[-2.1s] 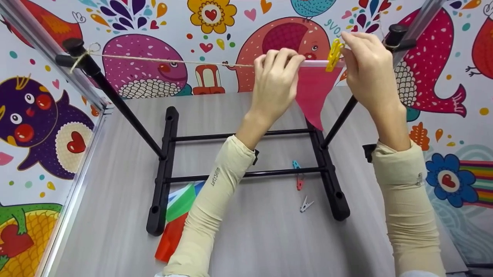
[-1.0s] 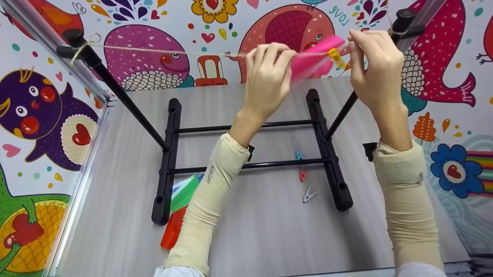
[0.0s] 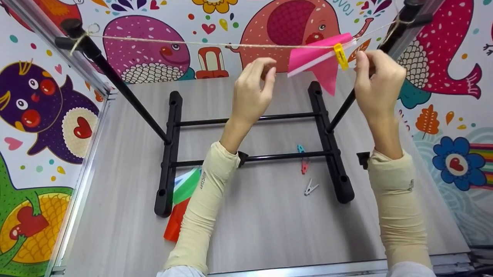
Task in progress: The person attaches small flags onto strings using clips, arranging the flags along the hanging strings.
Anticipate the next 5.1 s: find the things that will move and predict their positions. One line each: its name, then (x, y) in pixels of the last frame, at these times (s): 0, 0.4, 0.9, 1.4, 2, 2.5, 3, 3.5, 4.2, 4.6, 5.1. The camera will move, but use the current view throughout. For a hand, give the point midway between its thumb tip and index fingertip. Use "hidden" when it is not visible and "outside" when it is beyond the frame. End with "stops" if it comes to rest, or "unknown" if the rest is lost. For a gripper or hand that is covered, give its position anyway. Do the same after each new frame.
left hand: (274, 71) (263, 101) (231, 130) (214, 152) (209, 164) (205, 171) (204, 178) (207, 180) (204, 175) (201, 178) (198, 179)
right hand: (358, 57) (347, 73) (344, 88) (339, 105) (334, 118) (329, 128) (327, 139) (322, 151) (316, 157) (315, 164) (318, 177)

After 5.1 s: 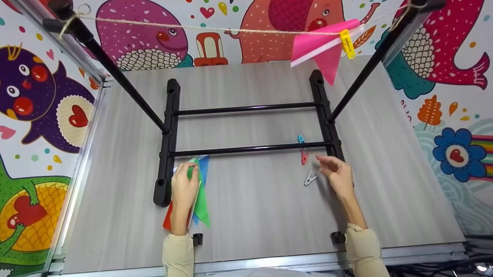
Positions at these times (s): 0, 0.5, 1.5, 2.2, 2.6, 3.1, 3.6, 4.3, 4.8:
green triangular flag: (200, 198) (200, 198) (200, 196) (200, 197) (204, 186) (207, 182) (209, 177) (218, 176) (221, 165)
white clip: (310, 178) (310, 178) (307, 176) (306, 173) (306, 173) (309, 169) (312, 160) (310, 156) (311, 156)
red triangular flag: (169, 215) (169, 215) (169, 215) (169, 215) (193, 209) (203, 212) stops
left hand: (197, 169) (196, 169) (195, 173) (194, 175) (191, 175) (190, 172) (204, 160) (212, 152) (212, 153)
right hand: (318, 167) (315, 175) (310, 179) (309, 177) (309, 178) (311, 175) (314, 166) (313, 161) (313, 161)

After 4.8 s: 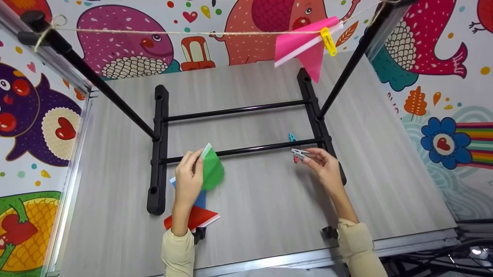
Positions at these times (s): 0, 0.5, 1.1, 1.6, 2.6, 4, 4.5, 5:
green triangular flag: (212, 169) (209, 166) (205, 164) (205, 157) (209, 144) (208, 121) (207, 115) (213, 107)
white clip: (301, 154) (302, 154) (305, 150) (312, 143) (318, 127) (319, 108) (314, 103) (309, 90)
left hand: (203, 157) (202, 159) (195, 155) (197, 157) (198, 138) (193, 118) (192, 112) (197, 104)
right hand: (304, 159) (305, 159) (311, 155) (318, 149) (326, 134) (329, 115) (325, 109) (320, 95)

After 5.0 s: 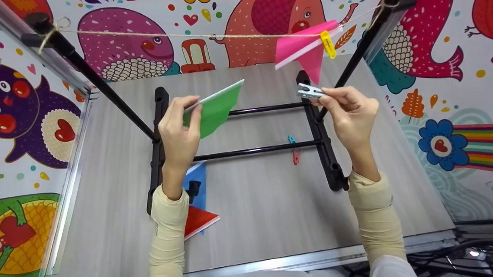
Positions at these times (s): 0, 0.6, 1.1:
green triangular flag: (215, 109) (225, 95) (230, 138)
white clip: (310, 92) (306, 80) hidden
left hand: (199, 105) (209, 90) (215, 124)
right hand: (320, 97) (317, 84) unknown

